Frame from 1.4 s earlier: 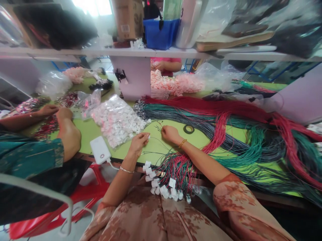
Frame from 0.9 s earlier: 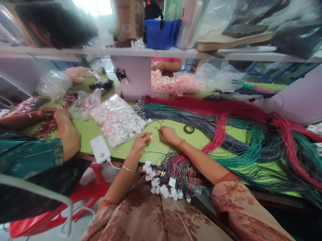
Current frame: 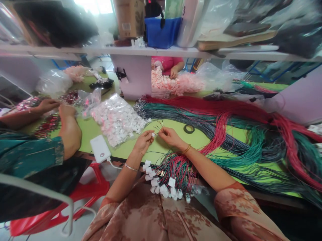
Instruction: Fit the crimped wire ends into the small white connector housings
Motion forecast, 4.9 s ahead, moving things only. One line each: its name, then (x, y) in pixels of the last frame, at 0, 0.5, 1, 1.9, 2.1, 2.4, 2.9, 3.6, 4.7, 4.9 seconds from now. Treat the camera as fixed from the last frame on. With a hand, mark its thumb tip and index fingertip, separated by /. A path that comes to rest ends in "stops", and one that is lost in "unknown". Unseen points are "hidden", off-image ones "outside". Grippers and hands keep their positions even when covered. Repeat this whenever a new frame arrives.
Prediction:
small white connector housing: (153, 135) (154, 136) (155, 138) (153, 136) (154, 136) (155, 136) (154, 138) (176, 181) stops
left hand: (154, 134)/(153, 132) (155, 134)/(154, 133) (156, 137)/(155, 136) (154, 134)/(153, 133) (154, 134)/(153, 134) (156, 135)/(155, 134) (155, 136)/(156, 136) (138, 135)/(139, 137) (151, 132)/(150, 131) (152, 133)/(151, 133)
right hand: (159, 134)/(160, 136) (158, 136)/(160, 139) (160, 133)/(161, 136) (160, 132)/(160, 134) (160, 135)/(160, 137) (158, 136)/(160, 138) (158, 136)/(159, 139) (152, 143)/(151, 143) (157, 137)/(157, 138) (157, 138)/(157, 138)

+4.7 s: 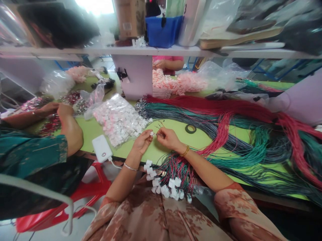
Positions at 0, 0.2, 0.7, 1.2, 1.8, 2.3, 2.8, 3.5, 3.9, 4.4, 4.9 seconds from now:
thin crimped wire: (157, 135) (157, 135) (157, 137) (163, 141) hidden hidden hidden hidden hidden hidden hidden
thin crimped wire: hidden hidden hidden (159, 126) (160, 133) (159, 134) (157, 136) (166, 140) hidden hidden hidden
right hand: (158, 137)/(159, 138) (158, 138)/(158, 138) (157, 136)/(158, 139) (160, 128)/(160, 128) (160, 135)/(161, 137) (158, 136)/(160, 139) (157, 134)/(158, 137) unknown

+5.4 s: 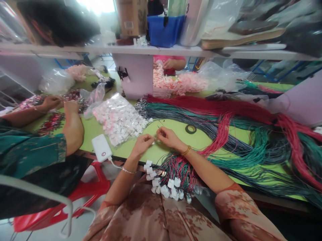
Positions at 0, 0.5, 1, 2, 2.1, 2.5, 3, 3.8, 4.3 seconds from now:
thin crimped wire: hidden (160, 132) (158, 132) (157, 134) (157, 134) (162, 140) hidden hidden hidden
left hand: (154, 138)/(153, 140) (139, 135)/(139, 135) (152, 132)/(150, 130) (155, 134)/(155, 131) (155, 134)/(155, 131) (153, 135)/(151, 132) (152, 132)/(151, 131) (155, 133)/(154, 131) (154, 134)/(154, 133)
right hand: (158, 136)/(158, 135) (160, 134)/(161, 134) (159, 134)/(160, 135) (155, 134)/(158, 138) (155, 135)/(159, 138) (162, 129)/(162, 130) (159, 131)/(159, 133) (156, 133)/(159, 137) (159, 125)/(159, 126)

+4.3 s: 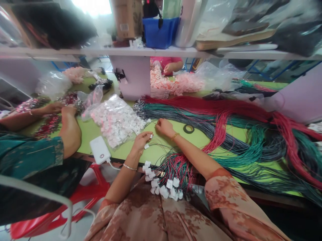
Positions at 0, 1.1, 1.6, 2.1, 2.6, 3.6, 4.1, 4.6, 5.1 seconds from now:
bundle of wires with white connectors: (175, 171) (175, 171) (175, 171) (178, 169) (179, 170) (187, 157) (174, 133) (170, 139) (169, 136)
black tape roll: (188, 129) (188, 129) (188, 129) (188, 129) (188, 129) (188, 129) (188, 128) (188, 128) (189, 122)
thin crimped wire: (157, 122) (157, 134) (157, 134) hidden hidden hidden hidden hidden hidden
left hand: (153, 135)/(152, 134) (155, 135)/(154, 133) (155, 136)/(155, 136) (175, 155)/(169, 146) (185, 181)/(180, 159) (183, 160)/(186, 159) (185, 148)/(181, 144) (181, 137)/(183, 135) (179, 133)/(178, 131)
right hand: (157, 126)/(158, 127) (156, 134)/(160, 137) (156, 137)/(158, 140) (200, 185)/(188, 152) (178, 171)/(176, 154) (192, 166)/(196, 163) (182, 138)/(183, 137) (191, 132)/(191, 130) (194, 115)/(192, 121)

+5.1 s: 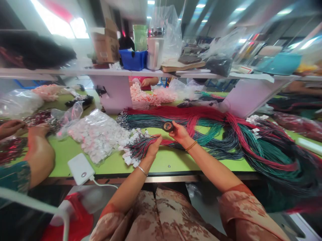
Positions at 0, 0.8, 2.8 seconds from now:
left hand: (161, 138)/(160, 136) (159, 137)/(159, 136) (162, 142)/(158, 144)
right hand: (171, 120)/(170, 126) (169, 122)/(169, 130) (151, 137)/(151, 136)

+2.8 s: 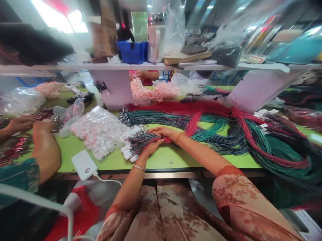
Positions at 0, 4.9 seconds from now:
left hand: (164, 139)/(160, 141) (172, 156)/(175, 150)

